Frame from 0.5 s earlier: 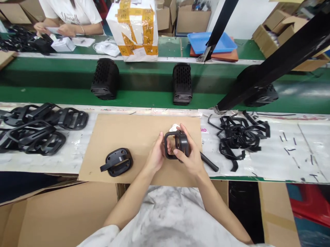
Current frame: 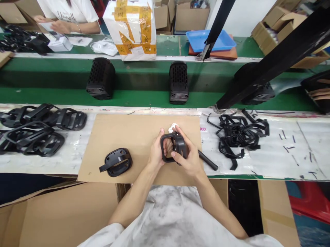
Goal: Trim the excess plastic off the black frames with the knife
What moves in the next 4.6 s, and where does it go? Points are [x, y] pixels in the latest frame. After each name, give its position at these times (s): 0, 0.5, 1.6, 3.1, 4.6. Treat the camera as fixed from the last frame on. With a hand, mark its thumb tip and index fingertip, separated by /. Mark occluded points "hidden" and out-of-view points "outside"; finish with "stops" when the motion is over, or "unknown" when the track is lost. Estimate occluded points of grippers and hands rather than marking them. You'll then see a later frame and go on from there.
black plastic frame with handle: [174, 148] [160, 136] [167, 127] [172, 130] [161, 127]
white-taped hammer with black grip: [200, 153] [200, 153] [185, 147] hidden [199, 144]
left hand: [163, 127]/[163, 148] [151, 119]/[152, 134] [159, 120]/[156, 132] [166, 128]/[163, 137] [146, 114]/[144, 128]
right hand: [170, 151]/[175, 127] [178, 148]/[183, 130] [188, 148]/[187, 157] unknown

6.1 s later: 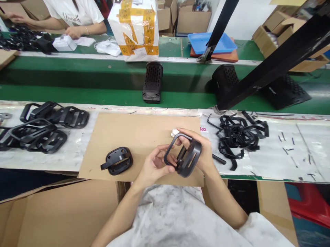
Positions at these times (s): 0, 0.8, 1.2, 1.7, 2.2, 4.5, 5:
black plastic frame with handle: [184, 155] [183, 152] [183, 157] [185, 161] [177, 151] [52, 156] outside
left hand: [176, 170]/[173, 147] [167, 149]/[169, 141] [172, 143]/[168, 150] [175, 154]/[174, 157] [171, 148]/[170, 153] [13, 162]/[38, 161] outside
right hand: [180, 138]/[177, 131] [176, 143]/[178, 131] [178, 143]/[177, 133] [177, 144]/[175, 141] [175, 145]/[175, 131] [172, 152]/[174, 152] unknown

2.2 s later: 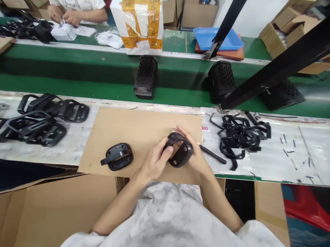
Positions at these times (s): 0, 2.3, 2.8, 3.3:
black plastic frame with handle: [178, 150] [51, 150] outside [2, 109]
left hand: [174, 147]/[172, 152] [11, 155]/[37, 154] outside [16, 103]/[12, 106]
right hand: [177, 144]/[177, 129] [173, 150]/[174, 150] unknown

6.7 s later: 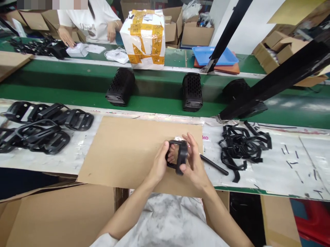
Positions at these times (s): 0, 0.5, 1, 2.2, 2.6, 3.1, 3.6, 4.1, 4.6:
black plastic frame with handle: [177, 156] [181, 159] [180, 158] [183, 162] [188, 150] [188, 150] [168, 144] [169, 136] [172, 137]
white-taped hammer with black grip: [202, 156] [202, 156] [202, 156] [202, 156] [202, 156] [202, 156] [202, 156] [197, 159] [190, 161]
left hand: [167, 140]/[173, 150] [173, 143]/[177, 152] [174, 142]/[173, 149] [171, 143]/[167, 159] [173, 151]/[175, 160] [173, 149]/[177, 159] [161, 127]/[158, 139] [162, 125]/[159, 137] [165, 126]/[160, 138]
right hand: [180, 162]/[188, 136] [180, 159]/[184, 138] [178, 160]/[182, 139] [184, 168]/[179, 142] unknown

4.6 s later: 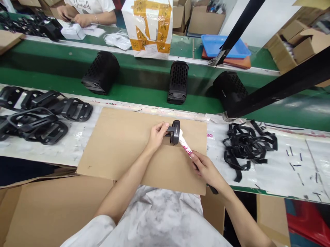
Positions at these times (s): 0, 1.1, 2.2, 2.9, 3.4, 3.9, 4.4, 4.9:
black plastic frame with handle: [174, 132] [167, 132] [176, 129] [176, 129] [172, 145] [185, 165] [191, 170] [194, 167]
white-taped hammer with black grip: [194, 159] hidden [198, 153] [195, 153] [205, 153] stops
left hand: [169, 122]/[163, 133] [156, 113]/[153, 131] [173, 121]/[165, 129] [172, 124]/[165, 131] [161, 130]/[154, 144] [176, 162]/[174, 149] [176, 169]/[176, 168] [188, 178]/[186, 153]

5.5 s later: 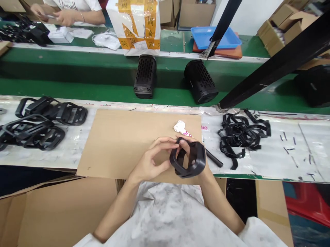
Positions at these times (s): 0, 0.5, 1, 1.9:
black plastic frame with handle: [188, 158] [180, 169] [181, 170] [182, 151]
left hand: [170, 159]/[178, 147] [170, 144]/[169, 166] [171, 144]/[171, 161] [171, 149]/[173, 140]
right hand: [179, 139]/[175, 138] [174, 150]/[169, 146] [175, 151]/[170, 146] [178, 142]/[175, 135]

